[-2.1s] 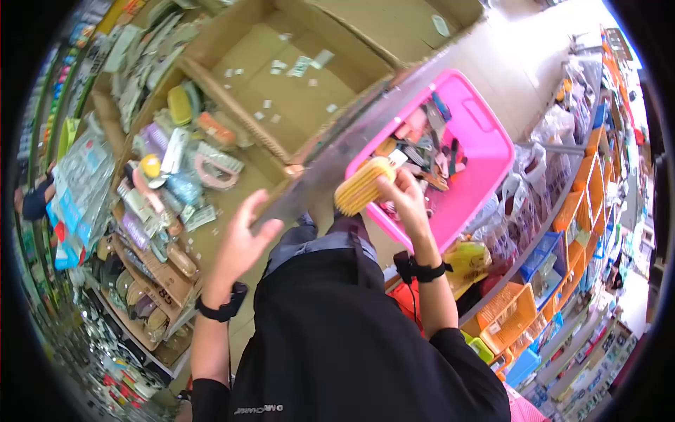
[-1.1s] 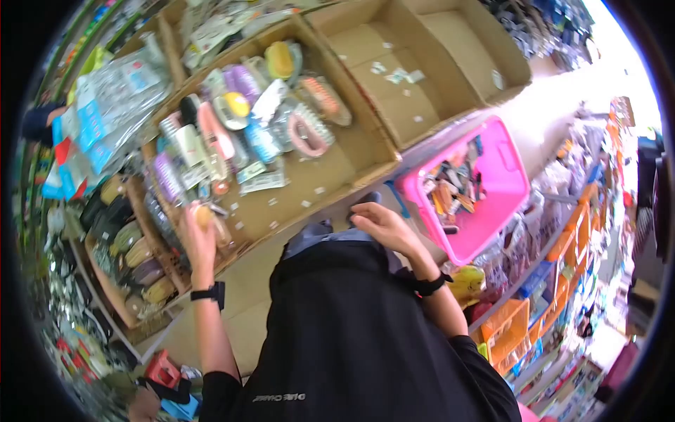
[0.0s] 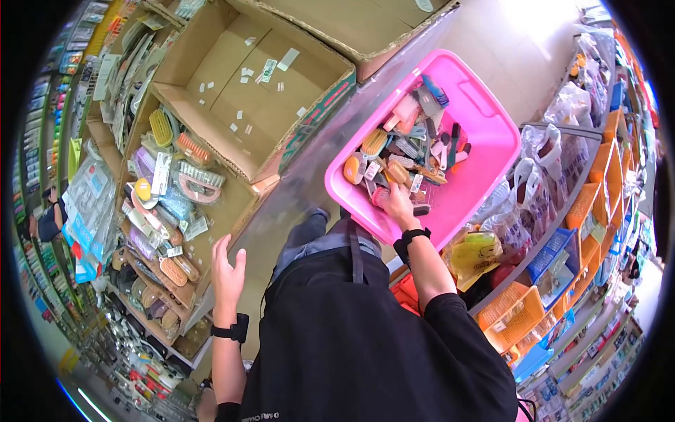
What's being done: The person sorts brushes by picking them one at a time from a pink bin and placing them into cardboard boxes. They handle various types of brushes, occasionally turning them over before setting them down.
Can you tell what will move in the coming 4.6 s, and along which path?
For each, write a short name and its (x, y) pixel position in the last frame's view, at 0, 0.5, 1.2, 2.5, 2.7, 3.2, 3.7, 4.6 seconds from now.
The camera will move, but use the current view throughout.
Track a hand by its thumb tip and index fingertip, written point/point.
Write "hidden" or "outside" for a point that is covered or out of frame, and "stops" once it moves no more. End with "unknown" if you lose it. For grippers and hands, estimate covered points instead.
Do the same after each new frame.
bright pink brush with black label: (381, 196) (383, 198) (381, 200) (380, 182) (278, 242) (195, 263) (179, 266) (142, 245)
left hand: (240, 252)/(228, 237) (244, 253)/(231, 239) (245, 251)/(234, 239) (262, 239)/(244, 214) (271, 290)/(257, 238) (193, 286)/(192, 264) (173, 272)/(176, 271) (144, 235)/(132, 233)
right hand: (381, 199)/(393, 183) (388, 208)/(395, 195) (388, 212)/(390, 198) (372, 201)/(377, 186) (277, 262)/(282, 238) (205, 292)/(206, 265) (204, 285)/(210, 269) (299, 256)/(304, 239)

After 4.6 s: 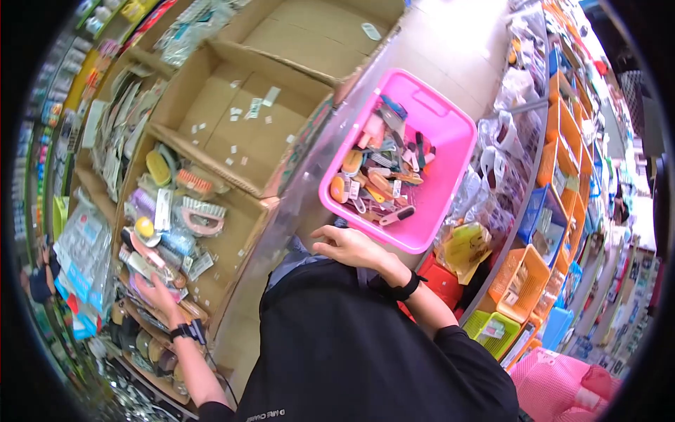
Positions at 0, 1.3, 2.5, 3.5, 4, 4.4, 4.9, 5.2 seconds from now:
bright pink brush with black label: (146, 287) (163, 291) stops
yellow and white oval brush: (340, 188) (338, 188) (276, 238) (135, 263) stops
left hand: (149, 273)/(135, 273) (274, 237)/(247, 228) (269, 269)/(251, 240) (146, 269)/(142, 272) (210, 261)/(196, 250) (263, 254)/(239, 243) stops
right hand: (317, 248)/(317, 236) (338, 189)/(342, 192) (282, 244)/(284, 243) (248, 280)/(250, 268) (358, 203)/(355, 202) (354, 183)/(350, 185) (345, 175)/(342, 178) (356, 178)/(352, 183)

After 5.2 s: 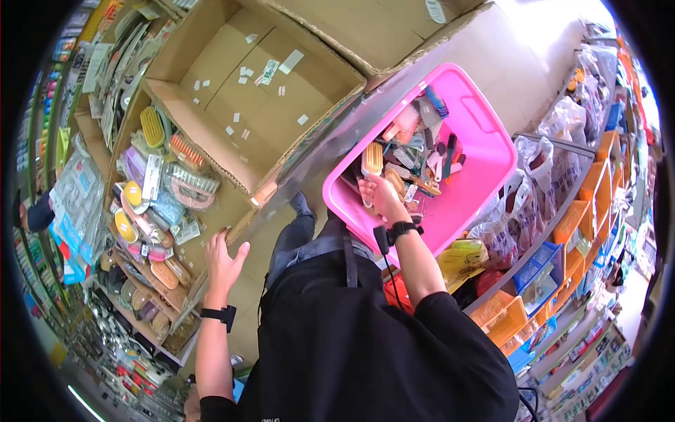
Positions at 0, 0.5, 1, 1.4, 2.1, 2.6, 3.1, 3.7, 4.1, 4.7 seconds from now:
green brush with yellow bristles: (372, 160) (269, 235) (184, 254) (168, 253) (184, 260) stops
left hand: (246, 246)/(227, 229) (227, 260)/(229, 236) (184, 260)/(185, 244) (168, 259)/(168, 253) (183, 264)/(185, 273) (198, 246)/(202, 241) (254, 246)/(233, 222) stops
right hand: (370, 175)/(364, 179) (293, 269)/(288, 266) (247, 295)/(249, 284) (261, 284)/(260, 272) (236, 282)/(236, 268) (272, 267)/(271, 257) (433, 190)/(427, 188) (402, 156)/(393, 155) (390, 133)/(382, 134) (399, 144)/(397, 147)

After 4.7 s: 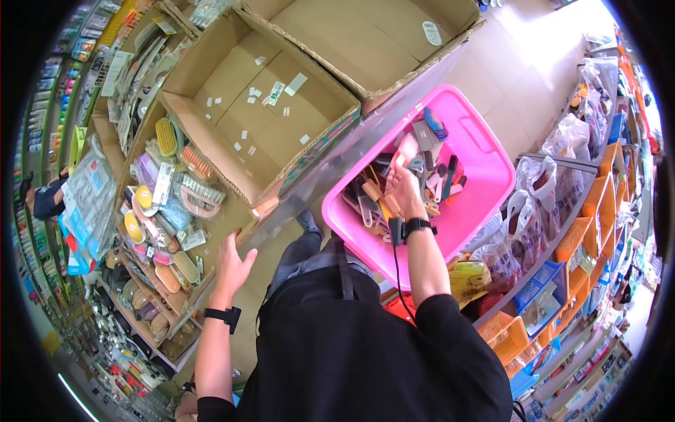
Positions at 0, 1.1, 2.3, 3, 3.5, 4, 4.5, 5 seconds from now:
pale pink brush with white bristles: (406, 151) (167, 270) (191, 255) stops
orange brush in clear wrapper: (407, 151) (407, 151) (407, 151) (408, 149) (408, 176) (224, 261) (169, 270) (184, 266)
left hand: (253, 253)/(235, 231) (166, 278)/(170, 280) (245, 267)/(226, 250) (246, 262)/(225, 249) (244, 266)/(226, 249) (201, 275)/(209, 263) (160, 271)/(158, 274) (168, 259)/(164, 252)
right hand: (397, 164)/(395, 167) (216, 290)/(220, 282) (407, 179)/(415, 179) (395, 150)/(404, 162) (406, 188)/(400, 187) (227, 297)/(231, 269) (223, 286)/(230, 264) (267, 271)/(275, 253)

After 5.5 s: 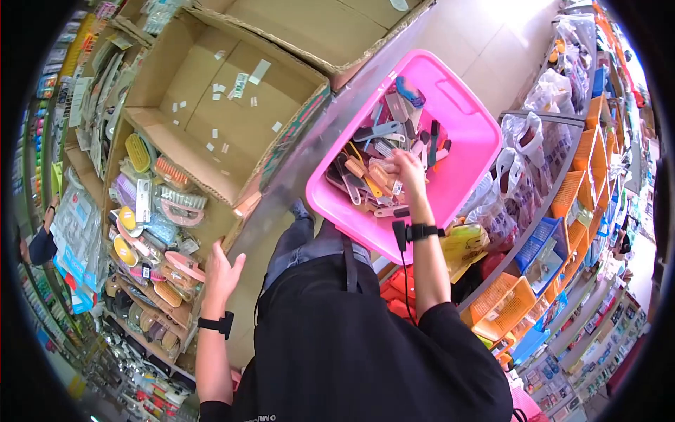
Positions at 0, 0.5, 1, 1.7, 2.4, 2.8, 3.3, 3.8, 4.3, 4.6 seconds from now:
grey rectangular scrub brush: (397, 108) (397, 105) (400, 109) (281, 207) (158, 284) hidden hidden hidden hidden hidden
left hand: (242, 257)/(221, 239) (242, 254)/(219, 240) (242, 253)/(219, 242) (221, 264)/(207, 234) (165, 290)/(158, 286) (163, 278)/(154, 269) (250, 243)/(227, 227) stops
right hand: (399, 153)/(393, 151) (398, 113)/(411, 114) (405, 111)/(408, 114) (298, 223)/(296, 220) (222, 284)/(224, 271) (252, 274)/(254, 261) (425, 194)/(418, 191) (440, 144)/(434, 143) (422, 125)/(417, 125) (418, 122)/(415, 121)

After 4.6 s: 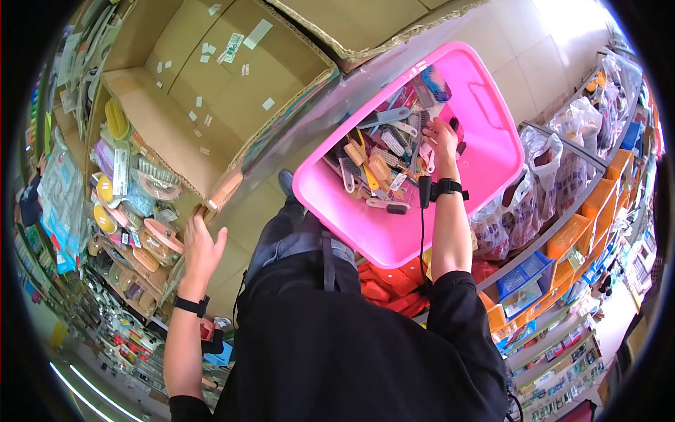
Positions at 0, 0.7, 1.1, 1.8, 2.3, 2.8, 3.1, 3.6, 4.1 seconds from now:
grey and white rectangular scrub brush: (423, 93) (423, 93) (425, 97) (377, 145) (253, 229) (152, 256) (155, 230) (167, 215) (167, 215)
left hand: (221, 232)/(202, 210) (222, 231)/(201, 215) (223, 231)/(202, 217) (224, 232)/(203, 215) (216, 283)/(205, 249) (148, 266)/(144, 255) (151, 241)/(138, 232) (218, 243)/(196, 219) (225, 234)/(201, 214)
right hand: (437, 121)/(434, 118) (429, 111)/(437, 108) (432, 104)/(434, 109) (390, 170)/(385, 175) (266, 263)/(269, 260) (204, 285)/(211, 272) (226, 275)/(232, 264) (374, 186)/(364, 181) (441, 113)/(430, 110)

